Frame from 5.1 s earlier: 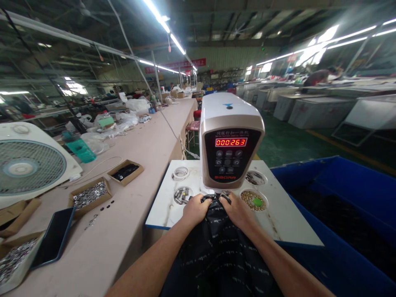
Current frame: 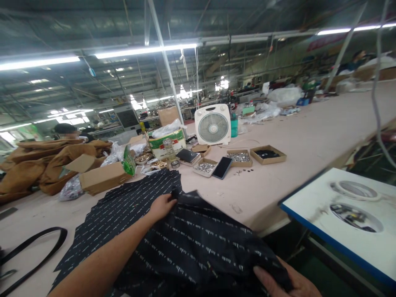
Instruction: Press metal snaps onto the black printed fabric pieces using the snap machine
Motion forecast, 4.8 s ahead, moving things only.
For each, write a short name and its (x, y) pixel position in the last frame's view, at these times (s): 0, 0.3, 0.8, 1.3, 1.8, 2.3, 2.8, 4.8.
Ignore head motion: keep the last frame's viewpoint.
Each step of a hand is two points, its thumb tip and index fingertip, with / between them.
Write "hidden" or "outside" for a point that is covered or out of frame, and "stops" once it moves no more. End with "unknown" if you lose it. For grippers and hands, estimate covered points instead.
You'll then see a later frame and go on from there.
black printed fabric piece: (195, 252) (193, 246) (202, 257) (217, 274) outside outside outside hidden
left hand: (175, 201)/(173, 205) (152, 193)/(149, 198) unknown

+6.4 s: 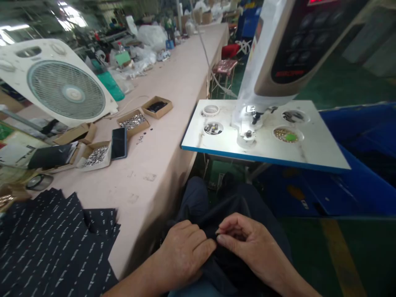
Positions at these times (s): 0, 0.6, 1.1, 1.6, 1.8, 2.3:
black printed fabric piece: (220, 231) (227, 241) (223, 240) (222, 240) (222, 242) (221, 238)
small metal snap: (217, 236) (225, 250) (220, 247) (218, 248) hidden hidden
left hand: (203, 249)/(212, 248) (207, 262)/(217, 260) (205, 255)/(214, 253) (206, 251)/(212, 253) (204, 255)/(210, 254) (210, 260)/(214, 256)
right hand: (219, 236)/(220, 233) (227, 249)/(223, 239) (225, 247)/(216, 238) (227, 253)/(212, 245) (232, 277)/(217, 241) (223, 258)/(205, 239)

